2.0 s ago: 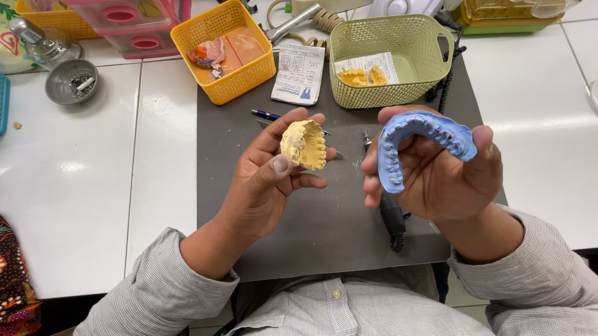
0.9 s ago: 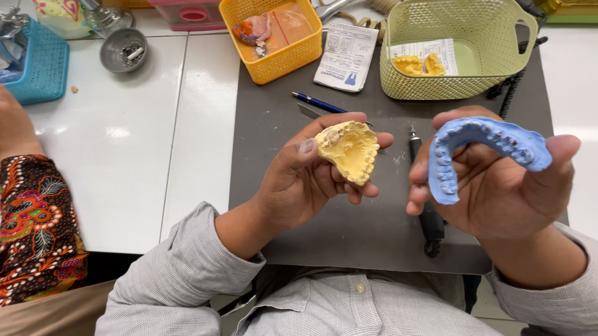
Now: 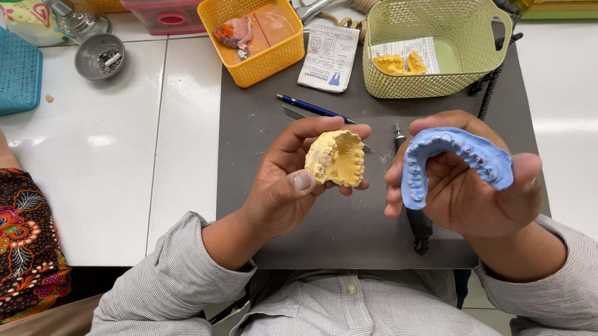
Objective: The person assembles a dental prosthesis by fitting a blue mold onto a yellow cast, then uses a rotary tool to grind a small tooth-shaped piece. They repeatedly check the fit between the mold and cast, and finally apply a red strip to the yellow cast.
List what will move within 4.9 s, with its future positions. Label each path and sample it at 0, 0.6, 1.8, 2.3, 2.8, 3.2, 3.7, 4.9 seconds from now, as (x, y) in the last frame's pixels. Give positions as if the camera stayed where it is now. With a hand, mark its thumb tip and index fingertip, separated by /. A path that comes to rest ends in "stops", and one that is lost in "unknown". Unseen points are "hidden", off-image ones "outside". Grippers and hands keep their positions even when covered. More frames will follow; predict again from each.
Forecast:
pale yellow upper dental cast: (335, 159) (345, 164) (343, 175) (346, 182) (342, 174) (341, 173) (334, 168) (346, 186)
blue dental mold: (452, 157) (372, 165) (368, 176) (371, 183) (366, 174) (378, 178) (389, 191) (375, 189)
left hand: (308, 176)/(335, 125) (350, 205)/(335, 138) (344, 215)/(335, 152) (348, 219)/(337, 160) (342, 215)/(333, 150) (338, 213)/(334, 145) (307, 185)/(332, 139) (344, 232)/(335, 165)
right hand: (539, 158)/(419, 130) (372, 205)/(385, 129) (364, 216)/(379, 145) (371, 220)/(384, 151) (366, 211)/(377, 140) (375, 215)/(393, 141) (386, 231)/(404, 151) (368, 230)/(394, 157)

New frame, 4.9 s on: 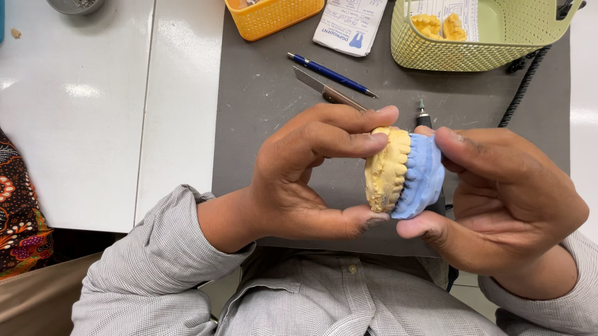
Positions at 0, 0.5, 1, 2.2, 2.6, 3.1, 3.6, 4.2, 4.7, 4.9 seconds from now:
pale yellow upper dental cast: (387, 169) (389, 170) (387, 149) (394, 159) (395, 161) (395, 171) (356, 143) (346, 156) (396, 95) (397, 99)
blue dental mold: (420, 175) (420, 176) (410, 160) (417, 171) (419, 173) (420, 177) (476, 134) (460, 123) (469, 94) (431, 117)
left hand: (374, 223)/(379, 142) (374, 217)/(381, 147) (387, 221)/(382, 117) (380, 210)/(392, 140) (380, 208)/(387, 143) (383, 215)/(386, 146) (313, 95)/(381, 100) (304, 102)/(377, 120) (387, 119)/(399, 49) (388, 140)/(399, 58)
right hand: (404, 224)/(455, 137) (402, 221)/(448, 136) (403, 192)/(435, 131) (391, 197)/(442, 140) (397, 201)/(442, 143) (396, 205)/(441, 145) (565, 119)/(447, 125) (539, 96)/(427, 125) (455, 134)/(473, 53) (408, 167)/(452, 78)

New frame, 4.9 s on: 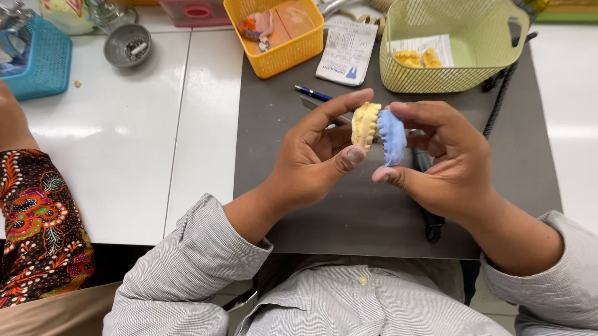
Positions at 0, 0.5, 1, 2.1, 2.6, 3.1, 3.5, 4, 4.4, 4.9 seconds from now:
pale yellow upper dental cast: (365, 125) (362, 137) (367, 149) (359, 132) (317, 33) outside outside (318, 13) (297, 59) (297, 59)
blue dental mold: (392, 136) (388, 147) (391, 148) (369, 140) (309, 48) outside outside hidden hidden hidden
yellow horseshoe-shaped dental cast: (431, 59) (431, 59) (431, 59) (431, 59) (431, 59) (431, 59) (460, 62) (488, 53) (429, 102) (435, 102)
small tooth-shaped crown: hidden hidden hidden hidden hidden hidden hidden hidden (468, 154) (492, 173)
left hand: (362, 154)/(364, 97) (364, 173)/(366, 118) (367, 176)/(368, 120) (390, 180)/(354, 99) (319, 55)/(319, 9) (312, 11)/outside (311, 15)/outside (393, 64)/(404, 1) (417, 94)/(463, 125) (456, 171)/(477, 154)
right hand: (381, 177)/(401, 108) (372, 183)/(405, 121) (376, 185)/(405, 121) (376, 172)/(389, 129) (528, 158)/(556, 108) (509, 64)/(518, 10) (489, 90)/(488, 34) (506, 99)/(540, 31) (463, 184)/(486, 136) (503, 205)/(515, 157)

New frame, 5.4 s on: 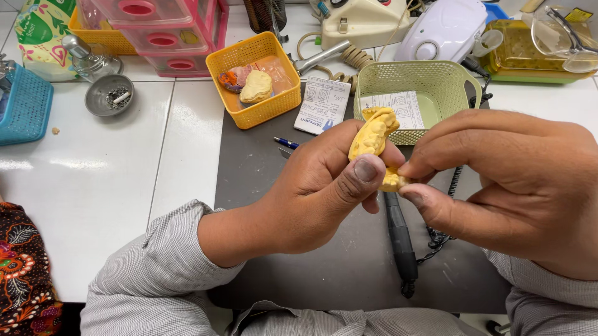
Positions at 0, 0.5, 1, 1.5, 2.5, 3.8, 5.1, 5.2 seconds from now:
yellow horseshoe-shaped dental cast: (376, 147) (374, 150) (370, 134) (370, 148) (370, 163) (375, 199) (340, 244) (339, 243)
small tooth-shaped crown: (403, 181) (397, 182) (384, 165) (392, 175) (402, 172) hidden hidden hidden
left hand: (366, 165)/(392, 170) (359, 168)/(387, 171) (354, 150)/(387, 147) (354, 149)/(392, 154) (388, 210)/(388, 132) (397, 240)/(391, 170) (353, 259)/(340, 226) (351, 258)/(339, 224)
right hand: (417, 196)/(419, 168) (417, 200)/(410, 168) (397, 173)/(401, 156) (404, 192)/(403, 157) (401, 201)/(411, 158) (415, 217)/(407, 194) (357, 249)/(352, 236) (354, 248)/(352, 235)

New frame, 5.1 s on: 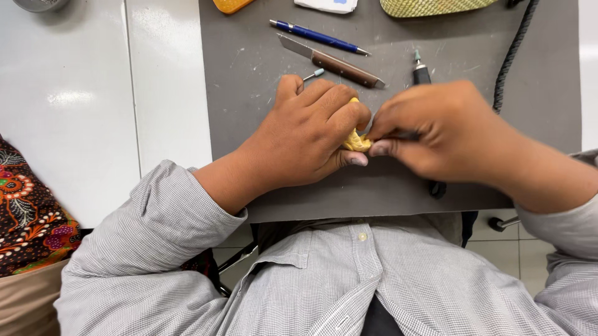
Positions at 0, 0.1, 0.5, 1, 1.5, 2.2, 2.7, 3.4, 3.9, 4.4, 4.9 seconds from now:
yellow horseshoe-shaped dental cast: (356, 138) (355, 138) (354, 145) (342, 130) (342, 130) (357, 128) (358, 127) (353, 126) stops
small tooth-shaped crown: hidden hidden (397, 129) (393, 121) (388, 131) (381, 144) (386, 134) hidden hidden hidden hidden
blue and red articulating paper strip: hidden hidden hidden (318, 124) (319, 122) (337, 124) (371, 143) (368, 126) (369, 129) (369, 123) hidden
left hand: (372, 165)/(359, 121) (370, 164)/(358, 120) (353, 181)/(367, 134) (313, 129)/(306, 109) (310, 129)/(310, 113) (324, 137)/(334, 117) (356, 141)/(370, 138) (359, 141)/(365, 137) (361, 139)/(368, 136) (365, 136)/(372, 132) (364, 137)/(374, 134)
right hand: (378, 151)/(374, 135) (375, 150)/(374, 134) (400, 135)/(403, 117) (392, 128)/(396, 108) (367, 174)/(364, 161) (393, 157)/(392, 144) (391, 144)/(392, 127) (386, 153)/(385, 140) stops

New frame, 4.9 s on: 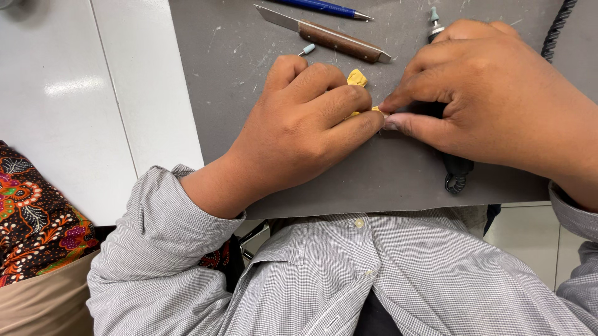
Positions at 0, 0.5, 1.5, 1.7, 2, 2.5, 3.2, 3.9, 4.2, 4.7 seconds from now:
yellow horseshoe-shaped dental cast: (357, 97) (356, 98) (355, 98) (354, 95) (352, 96) (356, 107) (358, 110) (365, 128) (348, 134) (351, 132)
small tooth-shaped crown: hidden hidden hidden hidden hidden (378, 122) (376, 127) (372, 129) (383, 134) hidden
blue and red articulating paper strip: hidden hidden hidden hidden (379, 166) (322, 94) (346, 147) (353, 147) (347, 128) (353, 127)
left hand: (365, 119)/(377, 116) (368, 120)/(371, 118) (356, 122)/(367, 119) (357, 125)/(367, 119) (363, 143)/(373, 142) (300, 96)/(303, 93) (337, 145)/(339, 140) (337, 148)/(344, 138) (332, 129)/(327, 121) (330, 126)/(330, 121)
right hand: (401, 127)/(398, 109) (396, 128)/(396, 112) (397, 123)/(399, 113) (396, 122)/(395, 112) (397, 123)/(397, 114) (393, 134)/(387, 115) (385, 137)/(381, 122) (386, 134)/(378, 122) (394, 142)/(382, 127) (375, 144)/(377, 127)

